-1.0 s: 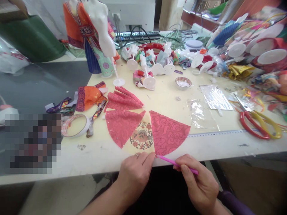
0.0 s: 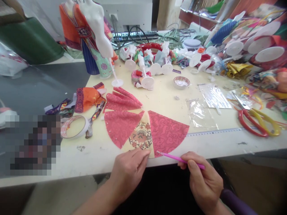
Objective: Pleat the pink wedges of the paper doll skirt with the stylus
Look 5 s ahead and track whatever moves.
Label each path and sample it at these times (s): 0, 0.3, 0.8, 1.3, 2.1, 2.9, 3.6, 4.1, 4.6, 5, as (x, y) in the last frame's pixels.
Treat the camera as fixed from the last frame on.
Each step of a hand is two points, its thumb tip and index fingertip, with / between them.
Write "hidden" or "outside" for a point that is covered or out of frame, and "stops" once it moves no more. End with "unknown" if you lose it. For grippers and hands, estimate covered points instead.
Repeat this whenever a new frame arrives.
pink stylus pen: (180, 159) (176, 161) (176, 162) (181, 167) (171, 168) (173, 164) (174, 164) (173, 163) (173, 162) (176, 160)
left hand: (146, 155)/(151, 154) (147, 158)/(152, 156) (149, 159)/(155, 155) (150, 162)/(155, 157) (144, 161)/(151, 157) (146, 162)/(152, 158) (147, 160)/(153, 156) (149, 160)/(155, 155) (150, 163)/(155, 158) (149, 161)/(154, 156)
right hand: (189, 162)/(184, 158) (182, 163)/(178, 160) (181, 163)/(177, 162) (188, 171)/(182, 166) (182, 178)/(172, 171) (186, 171)/(176, 168) (185, 169)/(176, 168) (185, 169)/(175, 167) (184, 167)/(175, 165) (188, 163)/(181, 160)

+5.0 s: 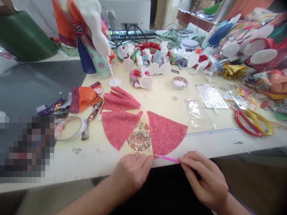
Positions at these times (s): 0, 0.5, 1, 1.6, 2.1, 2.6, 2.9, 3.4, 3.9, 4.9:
pink stylus pen: (176, 161) (175, 161) (174, 161) (175, 159) (173, 160) (174, 161) (174, 160) (176, 159) (179, 151) (156, 172)
left hand: (148, 163)/(153, 158) (148, 163)/(154, 157) (150, 165)/(153, 159) (145, 162)/(152, 157) (145, 163)/(151, 158) (145, 162)/(152, 157) (148, 161)/(154, 156) (149, 166)/(152, 162) (147, 158)/(153, 157) (128, 163)/(135, 157)
right hand: (187, 164)/(180, 161) (184, 165)/(176, 162) (183, 165)/(175, 162) (185, 164)/(178, 160) (180, 163)/(174, 161) (181, 162)/(176, 161) (181, 163)/(176, 162) (183, 159)/(179, 161) (191, 153)/(182, 145) (165, 169)/(154, 163)

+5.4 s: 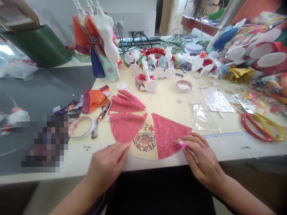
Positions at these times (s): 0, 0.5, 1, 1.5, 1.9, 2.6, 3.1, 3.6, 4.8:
pink stylus pen: (183, 145) (175, 153) (189, 145) (177, 134) (176, 139) (169, 159) (168, 161) stops
pink and cream doll skirt: (146, 130) (145, 126) (144, 123) stops
left hand: (128, 149)/(130, 145) (129, 117)/(130, 121) (124, 121)/(125, 119) (145, 154)/(151, 153) (147, 157)/(152, 155) (144, 149)/(145, 147) (146, 149)/(148, 148) stops
right hand: (185, 150)/(177, 143) (183, 156)/(174, 150) (192, 151)/(186, 149) (181, 141)/(176, 137) (181, 146)/(175, 144) (179, 166)/(171, 159) (179, 168)/(170, 162) stops

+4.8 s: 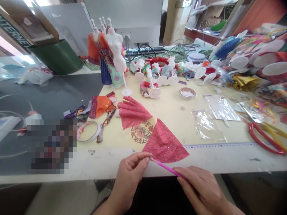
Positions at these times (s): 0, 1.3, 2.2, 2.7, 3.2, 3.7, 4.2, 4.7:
pink stylus pen: (172, 171) (169, 166) (168, 168) (168, 168) (170, 169) (171, 170) (181, 169) (188, 155)
left hand: (149, 157)/(151, 155) (138, 164)/(142, 156) (143, 165)/(147, 158) (144, 165)/(148, 157) (144, 163)/(151, 156) (142, 165)/(151, 158) (143, 166)/(151, 158) (135, 146)/(136, 141)
right hand: (183, 177)/(175, 171) (180, 175)/(172, 165) (179, 175)/(170, 169) (178, 175)/(170, 169) (178, 175)/(170, 170) (183, 178)/(174, 173) (192, 178)/(186, 170) (196, 164)/(189, 154)

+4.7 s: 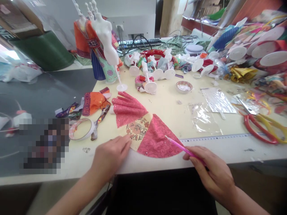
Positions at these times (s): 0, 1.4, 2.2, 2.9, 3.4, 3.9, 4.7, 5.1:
pink stylus pen: (184, 149) (184, 153) (181, 160) (180, 155) (177, 161) (174, 159) (172, 151) (171, 147)
left hand: (130, 143)/(131, 137) (147, 152)/(162, 146) (173, 174)/(177, 185) (171, 173)/(173, 180) (172, 173)/(171, 180) (172, 170)/(170, 178) (167, 166)/(165, 173) (168, 168)/(167, 175)
right hand: (192, 158)/(184, 149) (179, 171)/(173, 167) (178, 176)/(172, 179) (178, 176)/(172, 177) (178, 178)/(170, 178) (177, 175)/(170, 177) (172, 170)/(166, 171) (172, 167)/(173, 175)

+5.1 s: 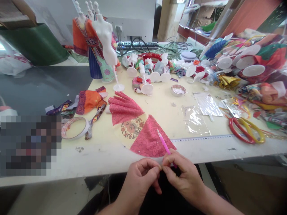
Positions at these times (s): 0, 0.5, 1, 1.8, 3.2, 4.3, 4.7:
pink stylus pen: (165, 146) (168, 147) (168, 147) (167, 147) (172, 133) (137, 91) (153, 118)
pink and cream doll skirt: (138, 125) (138, 125) (138, 125) (138, 125) (138, 125) (132, 117) (134, 115)
left hand: (161, 166)/(161, 172) (155, 160)/(157, 176) (160, 165)/(162, 173) (163, 167)/(164, 174) (155, 150)/(155, 154) (133, 120)/(133, 122) (145, 131)/(143, 138)
right hand: (165, 164)/(166, 172) (166, 162)/(166, 167) (165, 165)/(165, 171) (164, 165)/(164, 173) (170, 152)/(164, 152) (137, 105)/(137, 101) (152, 133)/(147, 129)

